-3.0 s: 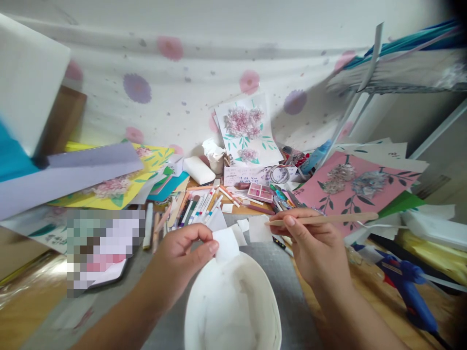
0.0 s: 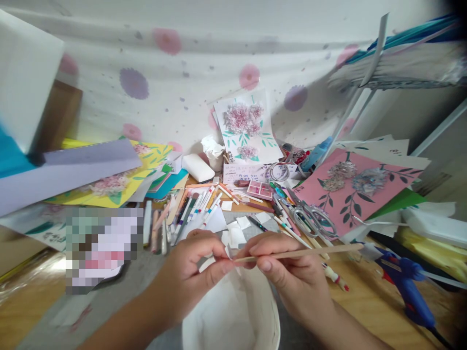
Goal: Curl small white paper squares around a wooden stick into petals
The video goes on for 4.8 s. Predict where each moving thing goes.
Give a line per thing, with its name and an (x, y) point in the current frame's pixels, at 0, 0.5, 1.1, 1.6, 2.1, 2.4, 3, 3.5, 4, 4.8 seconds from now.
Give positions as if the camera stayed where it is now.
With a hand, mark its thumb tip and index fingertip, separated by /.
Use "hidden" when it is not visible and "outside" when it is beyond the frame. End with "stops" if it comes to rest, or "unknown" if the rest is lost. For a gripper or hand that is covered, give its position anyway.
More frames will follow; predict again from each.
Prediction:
thin wooden stick: (298, 254) (299, 253) (299, 253) (300, 252) (301, 255) (300, 255) (307, 267) (305, 264) (303, 274) (297, 258)
small white paper square: (230, 258) (232, 265) (234, 272) (234, 274) (234, 273) (233, 271) (229, 258) (229, 257) (229, 252) (230, 282)
left hand: (231, 259)/(225, 272) (233, 260)/(228, 269) (233, 263)/(226, 273) (233, 265)/(227, 274) (232, 264)/(227, 272) (229, 261)/(225, 269) (224, 256)/(221, 280) (221, 256)/(224, 272) (221, 253)/(217, 270) (215, 279)/(212, 297)
right hand: (259, 263)/(255, 256) (264, 262)/(257, 256) (262, 263)/(256, 256) (263, 264)/(256, 258) (261, 266)/(255, 262) (256, 267)/(246, 271) (256, 270)/(248, 267) (252, 267)/(244, 264) (248, 270)/(239, 267) (268, 282)/(260, 283)

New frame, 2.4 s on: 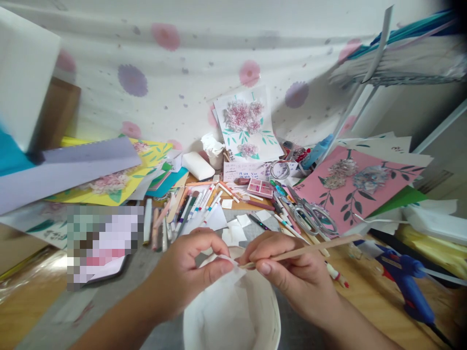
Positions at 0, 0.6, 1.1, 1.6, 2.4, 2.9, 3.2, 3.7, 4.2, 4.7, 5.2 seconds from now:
thin wooden stick: (301, 252) (308, 264) (305, 261) (303, 271) (297, 255) (259, 224) (257, 224) (292, 226) (289, 233) (287, 226) (283, 236)
small white paper square: (233, 268) (230, 255) (230, 254) (229, 250) (230, 280) (209, 245) (209, 245) (206, 242) (206, 242) (206, 242) hidden
small white paper square: hidden hidden hidden hidden hidden (230, 238) (230, 238) (239, 233) (228, 236) (237, 236) (229, 243)
left hand: (230, 259)/(226, 267) (225, 254)/(221, 277) (221, 253)/(224, 269) (221, 250)/(218, 267) (215, 277)/(213, 294) (207, 228)/(211, 240) (210, 230)/(212, 244) (223, 241)/(225, 243) (219, 234)/(217, 240) (217, 238)/(217, 237) (223, 245)/(221, 255)
right hand: (257, 264)/(247, 268) (256, 267)/(248, 264) (252, 265)/(244, 261) (248, 268)/(239, 265) (268, 280)/(261, 280) (240, 234)/(241, 238) (240, 230)/(240, 236) (260, 227)/(254, 229) (254, 235)/(251, 231) (259, 229)/(255, 227) (252, 244)/(247, 239)

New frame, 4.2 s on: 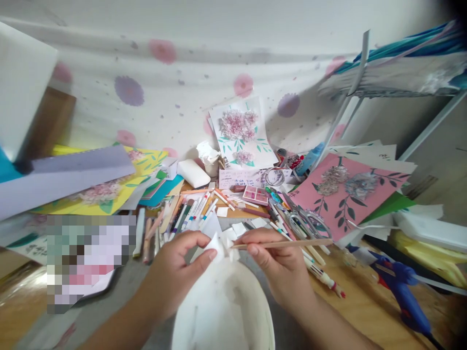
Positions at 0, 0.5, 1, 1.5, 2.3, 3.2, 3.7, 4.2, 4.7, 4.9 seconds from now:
thin wooden stick: (282, 244) (280, 237) (275, 248) (275, 227) (294, 277) (287, 261) (287, 260) (286, 259) stops
small white paper square: (221, 248) (229, 249) (221, 256) (217, 253) (218, 260) (220, 260) stops
left hand: (213, 245)/(211, 251) (210, 249)/(210, 249) (216, 257)/(214, 268) (212, 255)/(208, 266) (216, 258)/(215, 276) (219, 265)/(216, 272) (220, 264)/(220, 275) stops
right hand: (247, 246)/(244, 243) (252, 240)/(248, 238) (245, 256)/(239, 251) (247, 232)/(244, 236) (248, 284)/(239, 272) (248, 269)/(242, 260) stops

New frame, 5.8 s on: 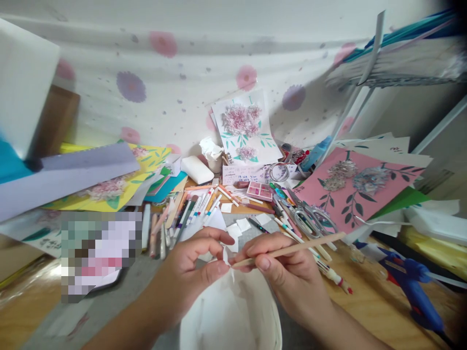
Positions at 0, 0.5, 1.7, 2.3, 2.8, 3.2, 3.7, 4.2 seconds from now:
thin wooden stick: (288, 250) (291, 253) (292, 251) (291, 253) (293, 255) (292, 255) (296, 259) (301, 272)
right hand: (259, 260)/(252, 256) (256, 264)/(249, 257) (259, 259)/(251, 254) (258, 260)/(250, 256) (256, 263)/(248, 260) (257, 263)/(251, 258) (253, 266)/(245, 262) (247, 273)/(238, 268)

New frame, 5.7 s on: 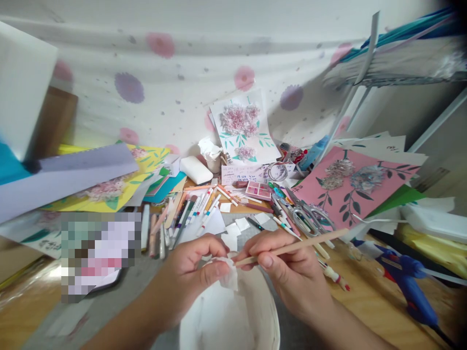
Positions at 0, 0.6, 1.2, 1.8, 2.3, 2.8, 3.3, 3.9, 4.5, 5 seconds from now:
thin wooden stick: (292, 247) (293, 247) (303, 264) (305, 256) (304, 255) (309, 228) (296, 247) (294, 260) (303, 266) (301, 259)
small white paper square: (228, 272) (227, 271) (226, 264) (232, 263) (229, 255) (246, 252) (229, 268) (227, 263) stops
left hand: (229, 261)/(223, 274) (228, 261)/(222, 273) (216, 259)/(211, 272) (218, 260)/(221, 274) (218, 255)/(218, 269) (224, 283)/(225, 280) (226, 258)/(225, 271) (219, 258)/(222, 269) (221, 258)/(223, 267) (223, 259)/(226, 271)
right hand: (260, 259)/(254, 253) (262, 259)/(256, 255) (251, 270)/(247, 262) (253, 262)/(246, 258) (255, 256)/(248, 251) (278, 234)/(275, 232) (261, 258)/(257, 253) (255, 267)/(247, 261) (253, 268)/(245, 266) (257, 268)/(249, 263)

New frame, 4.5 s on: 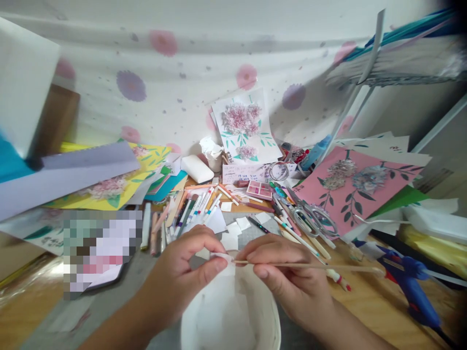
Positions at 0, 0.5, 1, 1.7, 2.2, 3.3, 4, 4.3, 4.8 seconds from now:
thin wooden stick: (305, 265) (303, 259) (300, 257) (303, 265) (300, 263) (300, 262) (300, 255) (301, 272) (308, 227)
small white paper square: (225, 262) (227, 262) (225, 263) (221, 273) (221, 273) (222, 274) (227, 260) (226, 261) (242, 233)
left hand: (222, 256)/(224, 266) (224, 258)/(227, 270) (224, 258)/(229, 270) (220, 262)/(222, 275) (224, 268)/(225, 276) (225, 266)/(225, 278) (210, 250)/(210, 257) (224, 264)/(222, 278) (210, 253)/(206, 267)
right hand: (254, 268)/(247, 265) (259, 267)/(251, 262) (256, 264)/(249, 259) (252, 272)/(247, 264) (251, 270)/(246, 264) (253, 272)/(245, 268) (254, 262)/(245, 262) (248, 275)/(241, 269) (273, 232)/(270, 232)

